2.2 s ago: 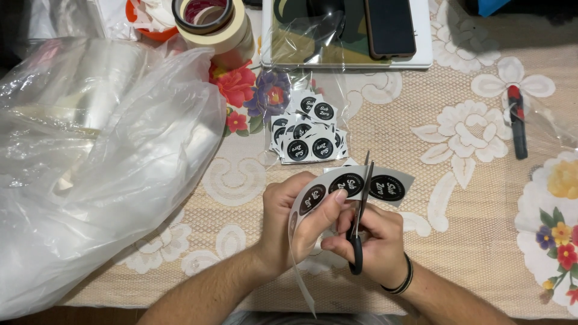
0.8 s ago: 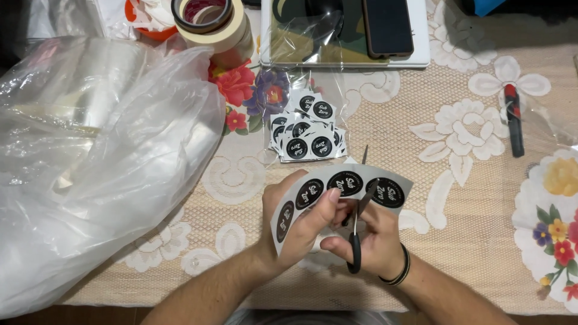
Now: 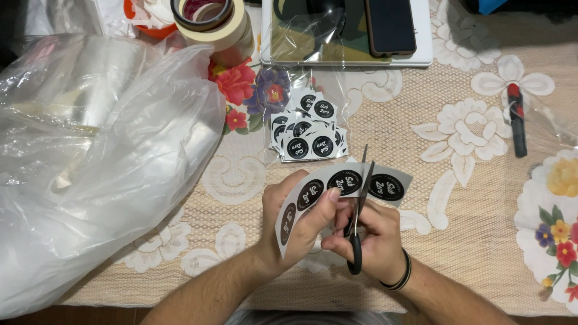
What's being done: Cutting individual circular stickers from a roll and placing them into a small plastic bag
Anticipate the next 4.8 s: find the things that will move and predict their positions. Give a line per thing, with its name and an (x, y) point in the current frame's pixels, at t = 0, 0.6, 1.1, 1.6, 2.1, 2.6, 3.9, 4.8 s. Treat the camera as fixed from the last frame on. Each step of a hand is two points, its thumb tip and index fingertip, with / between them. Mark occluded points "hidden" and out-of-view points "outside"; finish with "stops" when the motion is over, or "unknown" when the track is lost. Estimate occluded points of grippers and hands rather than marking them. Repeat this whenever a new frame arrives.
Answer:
black-handled scissors: (356, 221) (357, 218) (399, 196) (381, 207) (350, 223) (350, 220) (385, 226) (356, 246)
strip of round black stickers: (330, 188) (309, 191) (328, 191) (322, 173) (336, 185) (335, 186) (355, 178) (364, 200)
left hand: (336, 192)/(333, 201) (334, 184)/(340, 194) (356, 196)/(364, 182) (329, 175)/(330, 164) (341, 187)/(337, 211) (341, 189)/(335, 213) (328, 185)/(304, 205) (334, 206)/(312, 221)
right hand: (320, 244)/(340, 229) (321, 239)/(343, 231) (364, 200)/(370, 210) (341, 227)/(349, 213) (318, 242)/(333, 227) (317, 237)/(336, 229) (344, 249)/(354, 218) (320, 271)/(338, 256)

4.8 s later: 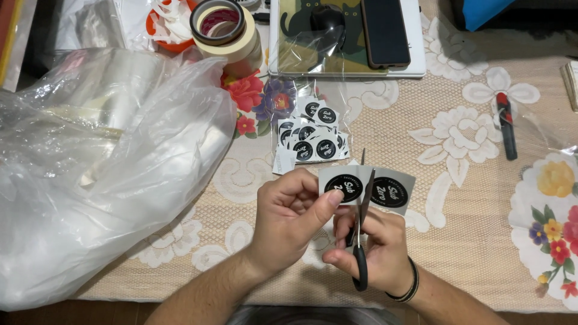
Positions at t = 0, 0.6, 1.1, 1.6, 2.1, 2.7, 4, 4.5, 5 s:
black-handled scissors: (359, 230) (356, 225) (350, 216) (424, 167) (425, 172) stops
strip of round black stickers: (365, 190) (361, 187) (326, 179) (253, 150) (250, 152) (246, 154) (307, 169) (309, 162) (330, 176)
single cut black sticker: (284, 162) (284, 162) (284, 162) (284, 162) (280, 161) (277, 172) (343, 191) (356, 172) (385, 156)
left hand: (338, 195)/(319, 209) (337, 196)/(328, 200) (324, 186)/(316, 195) (256, 150)/(255, 141) (252, 150)/(257, 145) (247, 152)/(251, 138) (307, 174)/(305, 155) (313, 167)/(309, 157) (333, 179)/(335, 172)
right hand: (326, 256)/(342, 245) (321, 251)/(342, 242) (322, 238)/(339, 237) (428, 188)/(433, 170) (282, 175)/(290, 150) (285, 174)/(285, 162) (337, 211)/(340, 178) (346, 190)/(347, 163) (359, 158)/(369, 143)

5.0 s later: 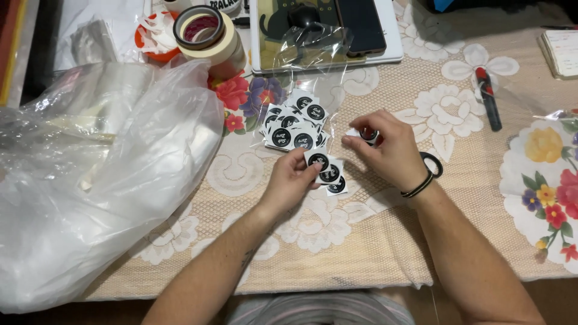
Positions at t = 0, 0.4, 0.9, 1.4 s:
black-handled scissors: (424, 161) (424, 161) (424, 161) (415, 154)
strip of round black stickers: (317, 162) (338, 131) (323, 118) (320, 126)
single cut black sticker: (331, 172) (347, 142) (338, 132) (338, 132)
left hand: (320, 165)/(322, 158) (335, 134)/(339, 133) (318, 122)/(321, 120) (323, 128)/(319, 119)
right hand: (342, 140)/(350, 125) (363, 134)/(372, 127) (339, 185)/(350, 169) (414, 166)/(417, 144)

